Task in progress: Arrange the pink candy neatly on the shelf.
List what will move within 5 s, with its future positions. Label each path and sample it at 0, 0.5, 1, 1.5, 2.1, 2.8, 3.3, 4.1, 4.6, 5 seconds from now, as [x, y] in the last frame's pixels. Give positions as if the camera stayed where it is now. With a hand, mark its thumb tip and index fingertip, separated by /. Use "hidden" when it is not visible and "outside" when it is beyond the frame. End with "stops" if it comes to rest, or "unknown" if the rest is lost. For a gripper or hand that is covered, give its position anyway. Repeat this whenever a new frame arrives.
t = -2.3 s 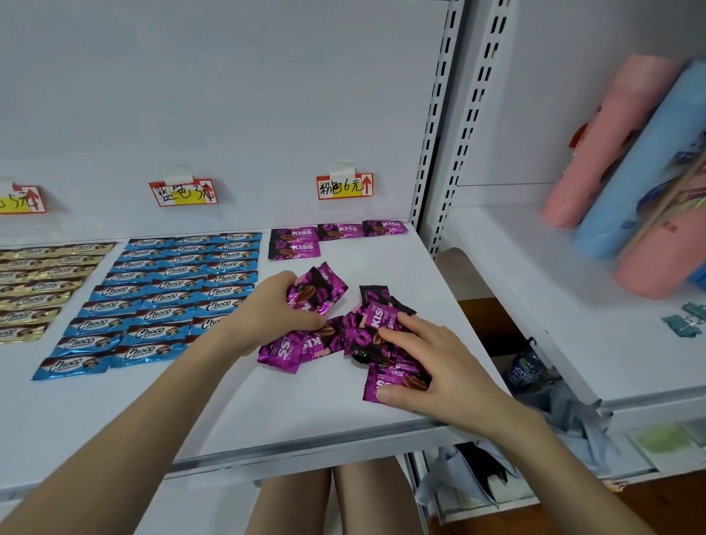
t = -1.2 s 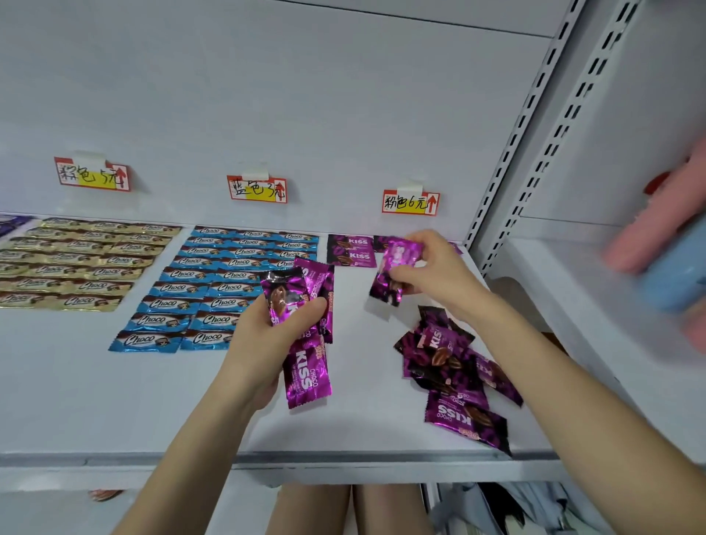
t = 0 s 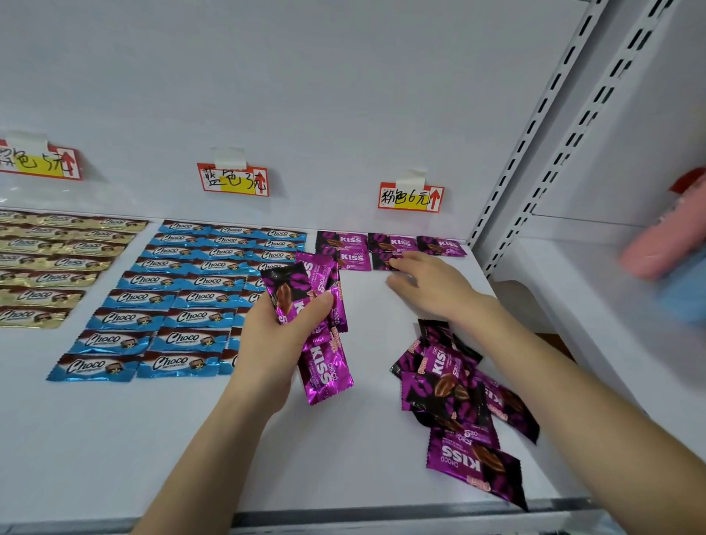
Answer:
pink KISS candy packet: hidden [347, 302] [378, 299] [404, 315] [467, 272] [451, 274] [447, 265] stops
pink KISS candy packet: hidden hidden hidden hidden hidden hidden hidden [381, 319] [373, 327] [368, 347]
pink KISS candy packet: hidden hidden hidden hidden hidden hidden hidden hidden [300, 272] [271, 281]
pink KISS candy packet: [289, 296] [301, 300] [316, 297] [322, 287] [322, 291] [320, 299] [316, 301] [306, 301] [285, 317] [256, 329]
left hand: [328, 292]/[314, 286] [336, 303]/[327, 295] [358, 305]/[346, 286] [370, 296]/[357, 282] [361, 289]/[352, 277] [357, 298]/[349, 284] [354, 300]/[347, 289] [334, 285]/[331, 271] [329, 311]/[316, 272] [295, 318]/[278, 281]
right hand: [387, 273]/[388, 256] [389, 262]/[386, 251] [371, 290]/[371, 281] [393, 295]/[390, 284] [464, 286]/[460, 263] [447, 280]/[444, 264] [445, 274]/[444, 261] [455, 260]/[444, 260] [370, 338]/[359, 309] [382, 332]/[372, 335]

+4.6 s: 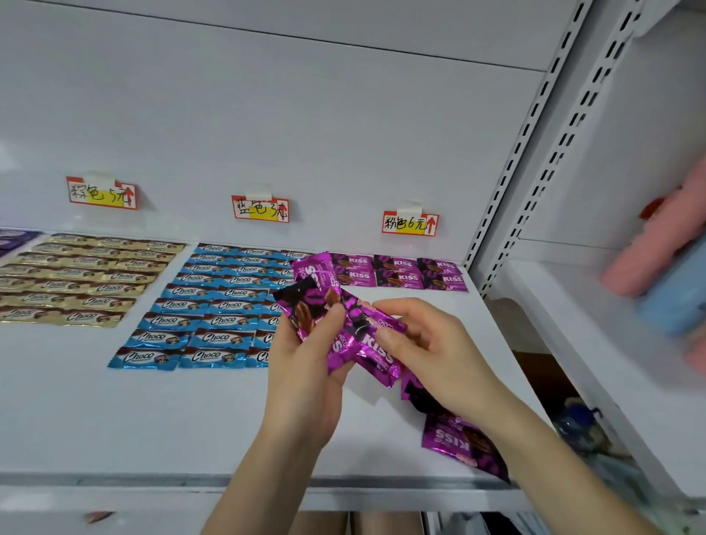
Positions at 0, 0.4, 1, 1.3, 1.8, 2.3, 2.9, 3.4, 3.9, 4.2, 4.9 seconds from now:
pink KISS candy packet: [375, 320] [370, 337] [347, 324] [351, 320] [351, 308] [345, 294] [345, 291] [355, 291] stops
pink KISS candy packet: hidden hidden [342, 360] [332, 352] [315, 342] [316, 338] [316, 336] [349, 315] [388, 312] [426, 303] [400, 298]
pink KISS candy packet: [318, 276] [295, 283] [292, 296] [283, 299] [262, 299] [263, 297] [263, 297] [293, 283] [329, 289] [318, 298] [307, 301]
pink KISS candy packet: [306, 311] [283, 320] [279, 328] [271, 328] [249, 327] [251, 326] [252, 324] [279, 314] [314, 314] [301, 318] [290, 322]
left hand: [340, 306]/[330, 277] [313, 312]/[300, 283] [314, 325]/[305, 301] [301, 320]/[292, 299] [278, 317]/[265, 299] [277, 313]/[261, 297] [277, 313]/[264, 297] [305, 305]/[291, 279] [344, 307]/[341, 288] [326, 311]/[330, 299] [315, 314]/[314, 300]
right hand: [372, 328]/[364, 303] [382, 325]/[374, 325] [355, 349]/[347, 335] [346, 340]/[343, 318] [358, 313]/[352, 303] [347, 305]/[343, 289] [350, 289]/[346, 273] [347, 315]/[344, 302] [377, 332]/[373, 295] [419, 310]/[418, 291] [403, 302]/[393, 294]

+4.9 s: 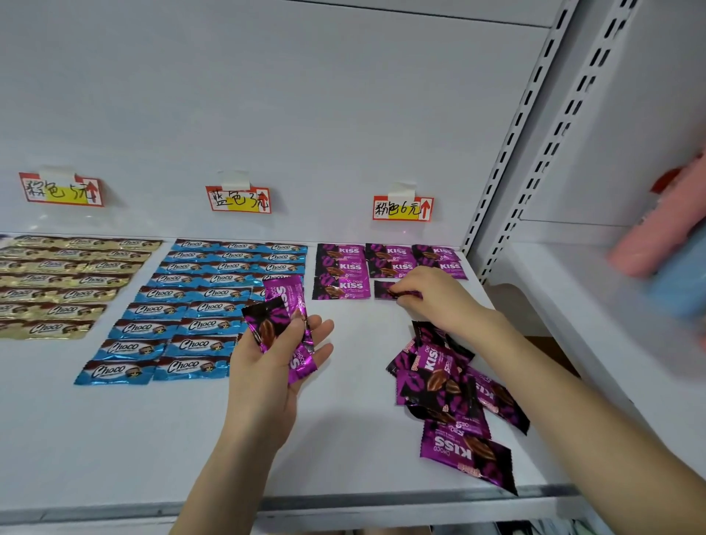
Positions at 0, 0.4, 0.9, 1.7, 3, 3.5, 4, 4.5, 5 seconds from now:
pink KISS candy packet: [289, 302] [288, 303] [329, 310] [403, 314] [448, 286] [446, 286] [449, 287] stops
pink KISS candy packet: [271, 327] [270, 329] [305, 333] [345, 331] [327, 332] [326, 332] [336, 338] [349, 339] [372, 310]
left hand: [298, 316]/[297, 301] [299, 319]/[297, 306] [329, 324]/[328, 303] [373, 326]/[378, 315] [334, 308]/[339, 302] [330, 305]/[336, 301] [329, 307]/[339, 302] [323, 319]/[330, 317] [326, 342]/[327, 329]
right hand: [397, 295]/[387, 285] [394, 289]/[382, 282] [363, 277]/[356, 270] [417, 299]/[418, 291] [448, 295]/[442, 282] [447, 295]/[443, 279] [413, 305]/[410, 296] [359, 343]/[346, 324] [390, 300]/[389, 294]

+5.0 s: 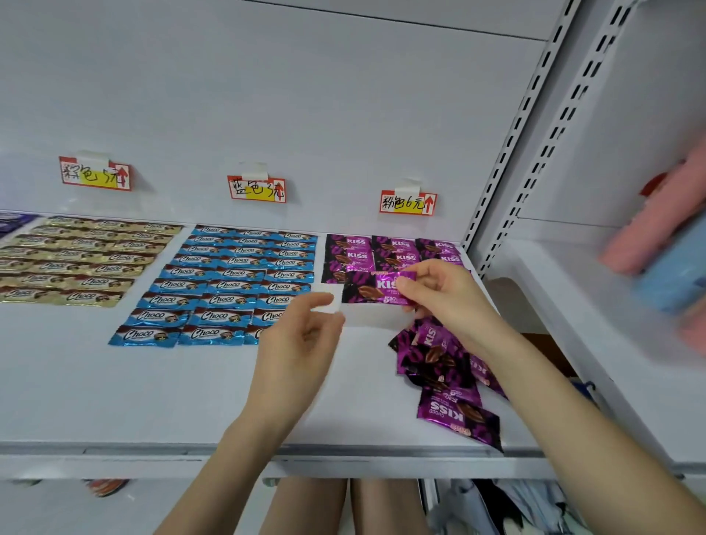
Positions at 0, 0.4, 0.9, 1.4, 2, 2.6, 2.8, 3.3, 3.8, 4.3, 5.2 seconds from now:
pink KISS candy packet: [378, 288] [356, 306] [343, 295] [344, 290] [353, 291] stops
pink KISS candy packet: hidden hidden hidden hidden hidden hidden hidden hidden [408, 334] [365, 329] [404, 345]
bunch of pink KISS candy packets: [441, 373] [441, 373] [441, 373] [441, 373] [441, 373] [446, 362] [414, 334] [354, 338] [334, 339] [322, 336] [318, 344]
left hand: [337, 312]/[338, 300] [359, 375]/[360, 352] [360, 374]/[362, 349] [360, 373]/[362, 348] [457, 345]/[405, 331] [452, 347]/[425, 340] [431, 326]/[414, 320] [370, 318]/[362, 314] [348, 315]/[335, 300] [361, 329]/[342, 300] [358, 336]/[345, 316]
right hand: [394, 280]/[394, 275] [371, 288]/[378, 278] [348, 298]/[341, 285] [350, 299]/[342, 281] [476, 414]/[473, 367] [472, 394]/[474, 361] [473, 389]/[475, 362] [443, 381]/[438, 353] [419, 323]/[410, 354] [363, 339]/[369, 313] [381, 308]/[402, 318]

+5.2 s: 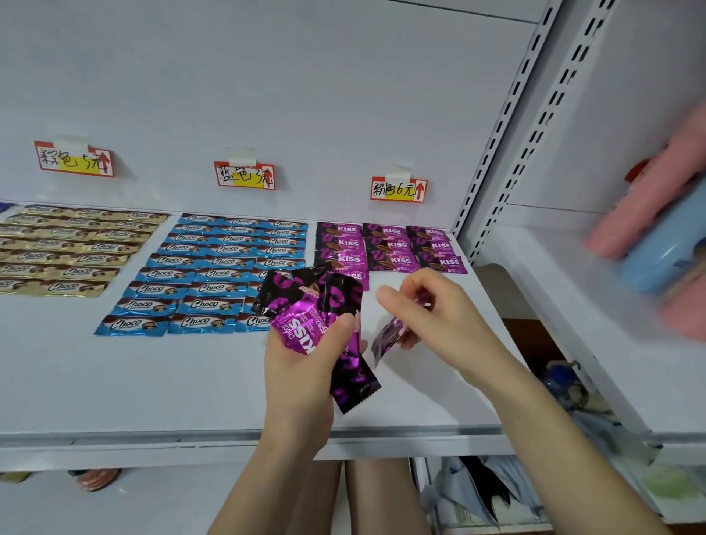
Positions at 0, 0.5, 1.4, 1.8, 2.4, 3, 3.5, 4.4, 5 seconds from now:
pink KISS candy packet: [397, 328] [416, 305] [390, 280] [389, 279] [397, 279] stops
pink KISS candy packet: [341, 303] [305, 299] [305, 299] [306, 300] [338, 306] [377, 309] [454, 312] [449, 281] [449, 279]
bunch of pink KISS candy packets: [311, 329] [279, 322] [281, 319] [281, 320] [311, 330] [325, 329] [331, 328] [332, 328] [321, 334]
left hand: [351, 320]/[337, 300] [309, 305]/[293, 288] [308, 305]/[292, 289] [307, 306]/[292, 289] [343, 323]/[339, 297] [368, 331]/[362, 301] [367, 322]/[351, 302] [365, 327]/[349, 302] [334, 311]/[341, 303]
right hand: [373, 291]/[394, 301] [416, 295]/[419, 285] [390, 292]/[389, 277] [389, 293]/[384, 276] [353, 302]/[353, 304] [372, 315]/[384, 278] [473, 314]/[465, 308] [447, 299]/[441, 288] [446, 298]/[441, 283]

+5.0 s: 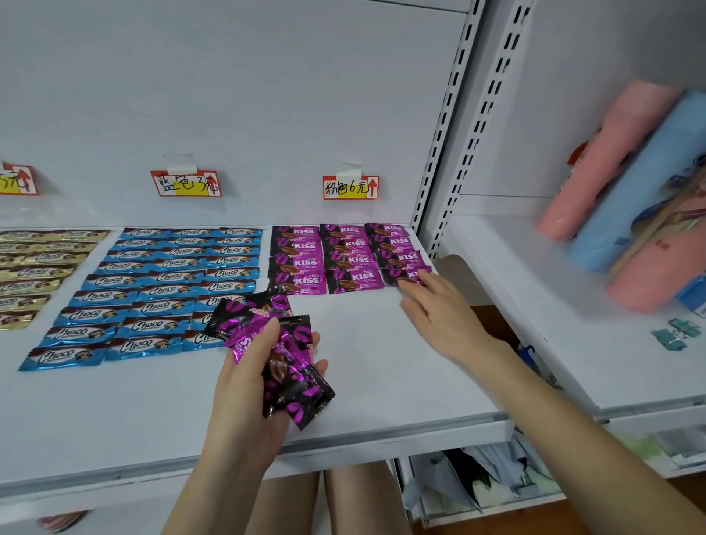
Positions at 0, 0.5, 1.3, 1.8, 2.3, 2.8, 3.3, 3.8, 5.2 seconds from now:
pink KISS candy packet: [270, 353] [249, 354] [283, 357] [326, 340] [310, 333] [295, 307] stops
pink KISS candy packet: hidden hidden hidden [231, 413] [229, 402] [224, 403] [229, 401] [241, 388] [353, 313]
bunch of pink KISS candy packets: [268, 346] [240, 349] [225, 349] [170, 358] [166, 354] [161, 353] [170, 351] [171, 342] [228, 330]
left hand: [279, 321]/[291, 310] [264, 334]/[257, 312] [270, 351]/[260, 313] [202, 347]/[197, 321] [192, 339]/[179, 315] [187, 341]/[175, 318] [197, 340]/[186, 318] [195, 326]/[181, 306] [254, 321]/[238, 298]
right hand: [405, 294]/[400, 279] [369, 305]/[360, 300] [279, 343]/[283, 328] [331, 327]/[345, 314] [315, 345]/[311, 321] [298, 329]/[297, 310] [297, 325]/[292, 303] [298, 322]/[292, 313] [379, 305]/[374, 294]

